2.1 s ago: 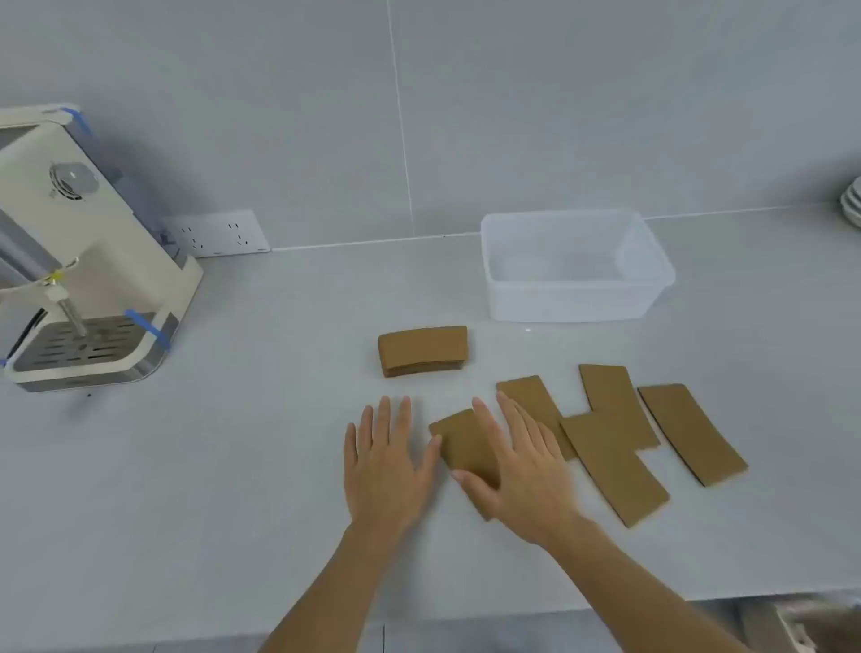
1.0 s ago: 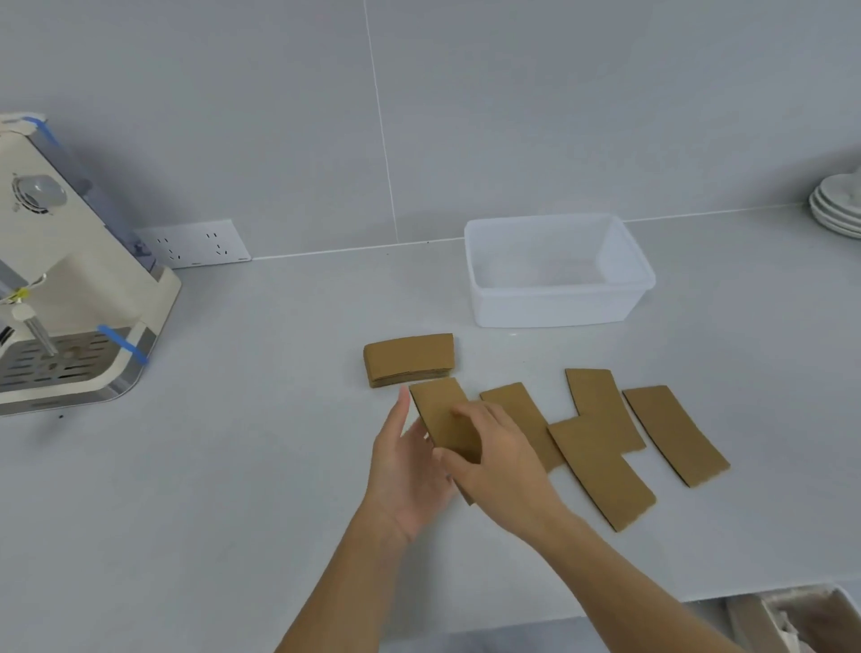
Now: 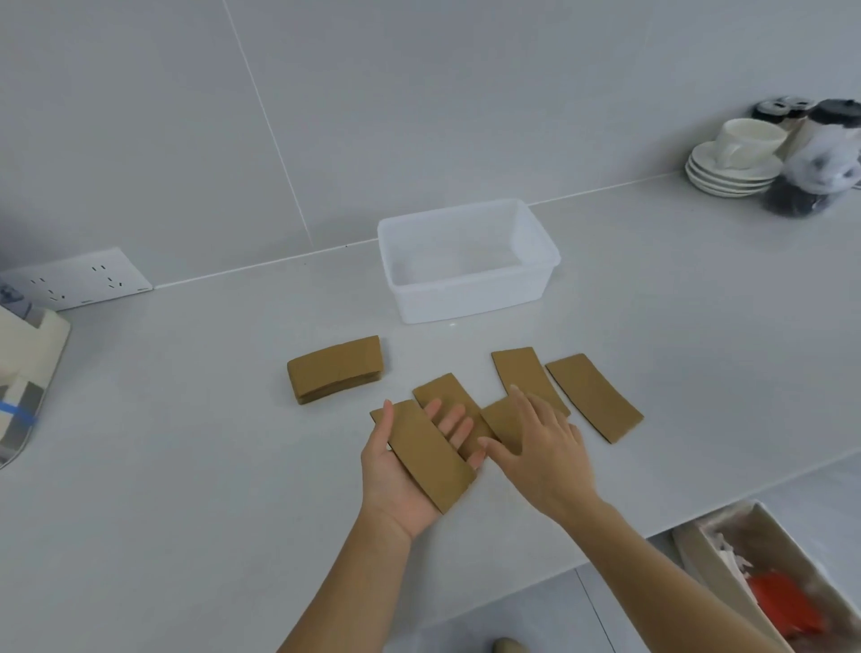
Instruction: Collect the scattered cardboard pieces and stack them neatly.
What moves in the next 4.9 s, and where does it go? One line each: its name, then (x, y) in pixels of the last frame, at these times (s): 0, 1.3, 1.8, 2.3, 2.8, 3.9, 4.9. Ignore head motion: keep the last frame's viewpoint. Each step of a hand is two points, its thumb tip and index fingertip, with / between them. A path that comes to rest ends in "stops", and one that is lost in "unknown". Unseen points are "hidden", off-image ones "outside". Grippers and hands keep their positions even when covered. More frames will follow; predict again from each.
brown cardboard sleeve: (519, 431) (457, 430) (434, 460) (370, 464) (362, 450) hidden hidden
brown cardboard sleeve: (453, 408) (453, 408) (453, 408) (453, 408) (435, 393) (425, 443) (507, 413)
left hand: (400, 396)/(452, 398) (433, 396)/(482, 398) (403, 404)/(449, 409) (330, 416)/(377, 410) (323, 401)/(372, 396) (406, 386)/(440, 394) (487, 361)/(512, 371)
right hand: (481, 431)/(512, 377) (444, 459)/(456, 412) (428, 433)/(431, 405) (435, 432)/(466, 372) (439, 407)/(448, 385) (425, 437)/(418, 404) (592, 406)/(606, 378)

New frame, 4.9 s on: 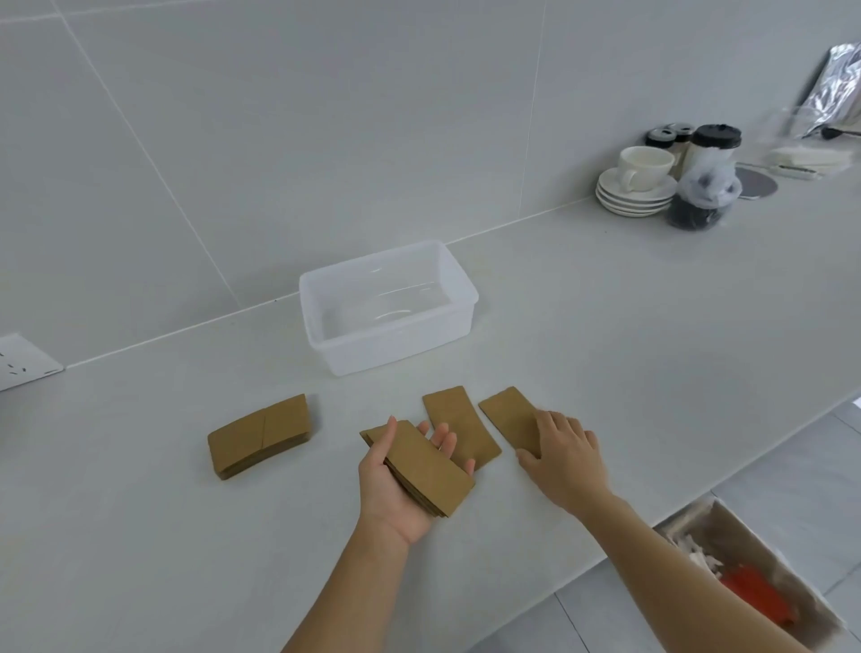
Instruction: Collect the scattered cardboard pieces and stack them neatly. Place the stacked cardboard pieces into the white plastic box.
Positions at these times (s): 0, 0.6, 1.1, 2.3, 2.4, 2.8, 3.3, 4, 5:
brown cardboard sleeve: (518, 421) (413, 411) (369, 460) (342, 468) (339, 466) hidden hidden hidden hidden
brown cardboard sleeve: (461, 425) (461, 425) (461, 425) (423, 416) (394, 414) (309, 462) (279, 506) (262, 568) (272, 435)
left hand: (404, 412)/(435, 417) (368, 394)/(418, 398) (352, 419)/(385, 415) (313, 427)/(347, 420) (305, 421)/(344, 417) (277, 434)/(327, 426) (271, 458)/(304, 450) (285, 544)/(317, 508) (158, 459)/(215, 442)
right hand: (520, 441)/(533, 409) (415, 429)/(426, 396) (373, 476)/(379, 440) (422, 432)/(441, 399) (392, 431)/(412, 396) (303, 479)/(319, 432) (276, 516)/(289, 472) (269, 482)/(253, 463) (297, 387)/(290, 369)

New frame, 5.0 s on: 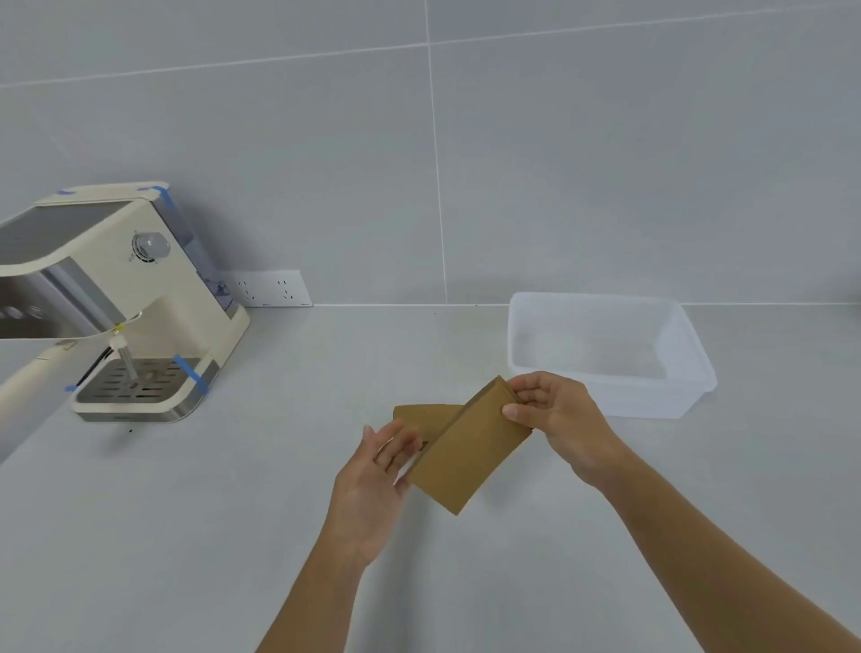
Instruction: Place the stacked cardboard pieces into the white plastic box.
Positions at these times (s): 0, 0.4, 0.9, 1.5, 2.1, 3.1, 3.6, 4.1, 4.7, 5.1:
brown cardboard sleeve: (470, 446) (465, 445) (439, 423) (427, 413) (427, 414) hidden hidden hidden hidden hidden
stack of brown cardboard sleeves: (426, 420) (426, 420) (426, 420) (426, 420) (425, 433) (423, 412) (424, 418) (417, 422) (411, 424) (408, 425)
left hand: (377, 421)/(410, 421) (433, 465)/(439, 451) (405, 424)/(412, 416) (400, 406)/(397, 404) (423, 409)/(398, 408) (402, 389)/(407, 400) (401, 395)/(388, 368) (388, 396)/(401, 402) (394, 400)/(401, 408) (396, 452)/(391, 410)
right hand: (499, 408)/(500, 390) (502, 421)/(501, 405) (481, 415)/(487, 408) (465, 410)/(470, 411) (441, 412)/(467, 414) (458, 391)/(449, 400) (459, 403)/(471, 376) (452, 405)/(442, 406) (450, 405)/(439, 416) (448, 404)/(437, 415)

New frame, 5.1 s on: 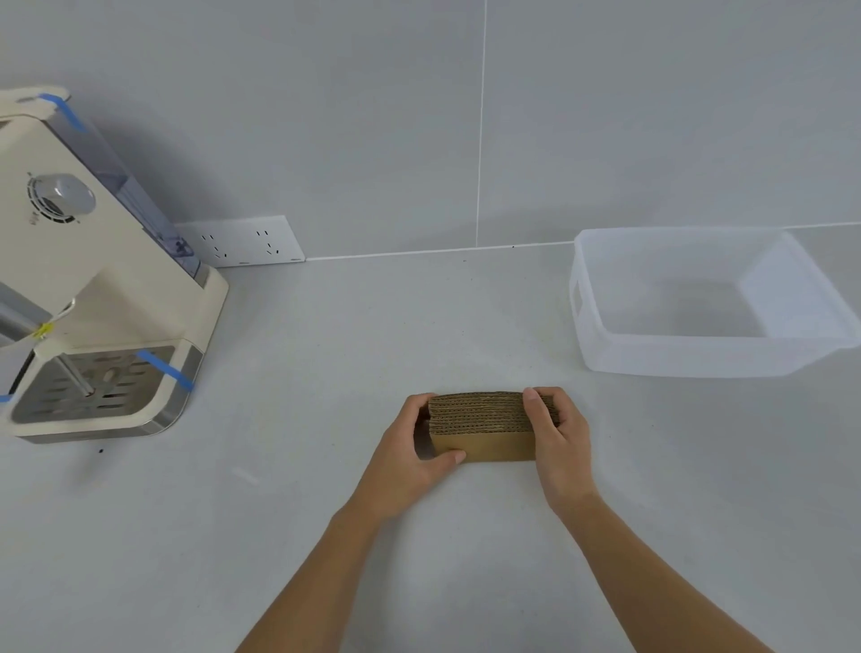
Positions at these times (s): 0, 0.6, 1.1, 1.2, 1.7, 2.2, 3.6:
stack of brown cardboard sleeves: (487, 425) (492, 425) (492, 422) (496, 412) (599, 295) (721, 243) (655, 284)
left hand: (464, 453)/(451, 401) (457, 451)/(438, 399) (452, 441)/(441, 396) (456, 431)/(444, 384) (543, 305)/(524, 265) (669, 236)/(629, 232) (623, 274)/(609, 276)
right hand: (526, 388)/(515, 404) (538, 455)/(537, 396) (539, 438)/(547, 408) (543, 425)/(558, 399) (665, 307)/(690, 293) (784, 245)/(787, 239) (697, 278)/(702, 284)

